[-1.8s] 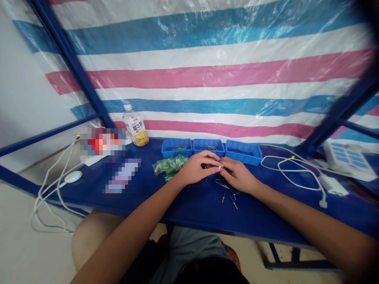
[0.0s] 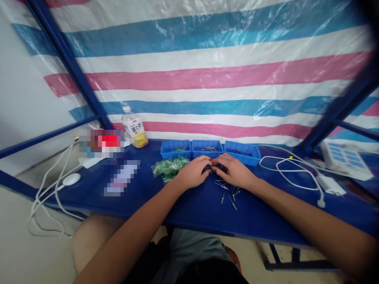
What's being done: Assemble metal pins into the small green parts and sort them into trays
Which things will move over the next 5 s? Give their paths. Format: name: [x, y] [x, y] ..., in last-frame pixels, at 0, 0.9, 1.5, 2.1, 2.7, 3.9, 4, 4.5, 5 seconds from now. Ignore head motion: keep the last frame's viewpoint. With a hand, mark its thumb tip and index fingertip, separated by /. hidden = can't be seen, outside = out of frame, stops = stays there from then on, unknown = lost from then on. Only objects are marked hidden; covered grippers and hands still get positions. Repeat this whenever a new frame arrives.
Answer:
left hand: [210, 171]/[214, 169] [210, 165]/[214, 157] [212, 162]/[216, 156] [214, 166]/[211, 161] [212, 163]/[217, 148] [216, 163]/[218, 162] [216, 163]/[216, 162] [215, 165]/[216, 157] [203, 160]/[207, 158]
right hand: [215, 170]/[211, 167] [219, 167]/[213, 166] [219, 167]/[215, 164] [218, 166]/[215, 165] [217, 168]/[214, 172] [215, 166]/[213, 173] [214, 167]/[213, 175] [216, 165]/[214, 172] [213, 162]/[214, 166]

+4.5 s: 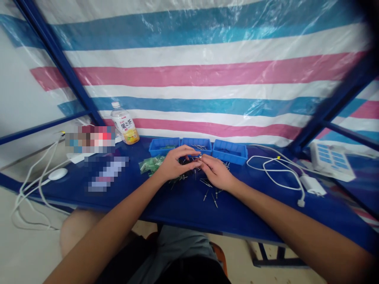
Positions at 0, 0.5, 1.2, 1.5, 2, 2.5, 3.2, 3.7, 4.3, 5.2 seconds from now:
left hand: [199, 163]/[201, 156] [190, 158]/[194, 157] [193, 161]/[198, 160] [194, 160]/[199, 157] [195, 162]/[199, 157] [197, 165]/[201, 160] [196, 159]/[198, 161] [198, 160]/[199, 162] [198, 161]/[199, 160] [200, 165]/[202, 162]
right hand: [200, 163]/[199, 170] [199, 161]/[201, 164] [195, 173]/[195, 175] [200, 166]/[197, 167] [205, 161]/[199, 154] [199, 162]/[198, 154] [200, 163]/[200, 163] [201, 164]/[200, 168] [200, 163]/[200, 165] [202, 164]/[198, 165]

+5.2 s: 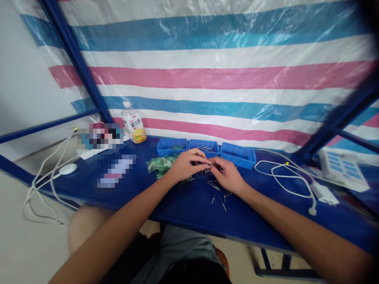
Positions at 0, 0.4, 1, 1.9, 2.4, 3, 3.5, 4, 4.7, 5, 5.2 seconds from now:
right hand: [210, 166]/[206, 167] [208, 165]/[207, 171] [210, 162]/[208, 167] [214, 161]/[217, 172] [212, 163]/[213, 168] [210, 169]/[208, 171] [210, 166]/[212, 169] [210, 168]/[210, 168] [210, 169]/[209, 169] [209, 168]/[208, 167] [210, 168]/[207, 167]

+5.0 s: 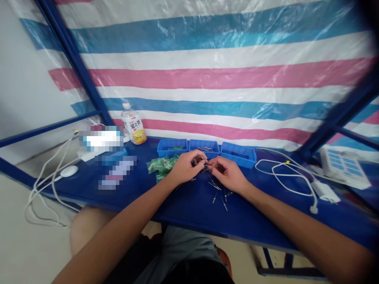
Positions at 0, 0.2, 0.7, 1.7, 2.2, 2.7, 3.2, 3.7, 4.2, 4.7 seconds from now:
small metal pin: [206, 162] [207, 162] [210, 162] [210, 168] [207, 157] [208, 159] [210, 151] hidden hidden hidden
left hand: [205, 162]/[207, 161] [205, 162]/[208, 162] [210, 165]/[209, 165] [209, 168]/[213, 167] [208, 162]/[209, 162] [206, 162]/[209, 159] [206, 173]/[209, 169] [202, 170]/[205, 168] [205, 165]/[207, 164] [206, 163]/[208, 155]
right hand: [210, 168]/[208, 166] [210, 168]/[208, 167] [209, 168]/[210, 171] [211, 167]/[208, 165] [209, 166]/[208, 171] [210, 163]/[209, 167] [212, 149]/[214, 159] [210, 172]/[204, 167] [210, 169]/[208, 165] [213, 167]/[207, 159]

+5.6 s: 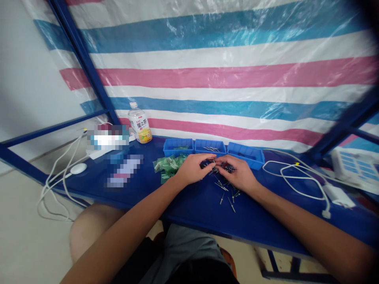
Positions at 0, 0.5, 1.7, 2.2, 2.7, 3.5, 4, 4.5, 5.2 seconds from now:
left hand: [214, 164]/[217, 158] [209, 163]/[211, 163] [216, 165]/[218, 163] stops
right hand: [218, 167]/[215, 163] [219, 164]/[217, 156] [218, 166]/[217, 169] [218, 166]/[217, 170] [218, 167]/[217, 170] [218, 167]/[217, 170] [216, 169]/[215, 170] stops

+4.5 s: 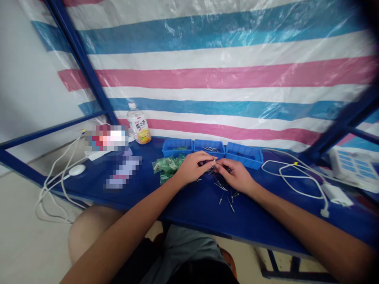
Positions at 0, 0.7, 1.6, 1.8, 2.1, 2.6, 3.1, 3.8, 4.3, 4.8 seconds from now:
small metal pin: hidden hidden hidden [213, 169] [213, 167] [218, 160] [216, 160] [215, 160] stops
left hand: [215, 164]/[218, 162] [215, 163]/[216, 163] [210, 172]/[213, 171] [210, 172]/[214, 170] [211, 171]/[213, 169] [211, 167]/[216, 160] [212, 162]/[217, 158] [212, 164]/[219, 156] [211, 162]/[214, 160] [209, 161]/[210, 161]
right hand: [217, 166]/[215, 171] [215, 167]/[214, 172] [215, 174]/[213, 168] [217, 171]/[213, 169] [218, 170]/[215, 170] [221, 161]/[220, 158] [219, 164]/[219, 158] [220, 164]/[217, 163] stops

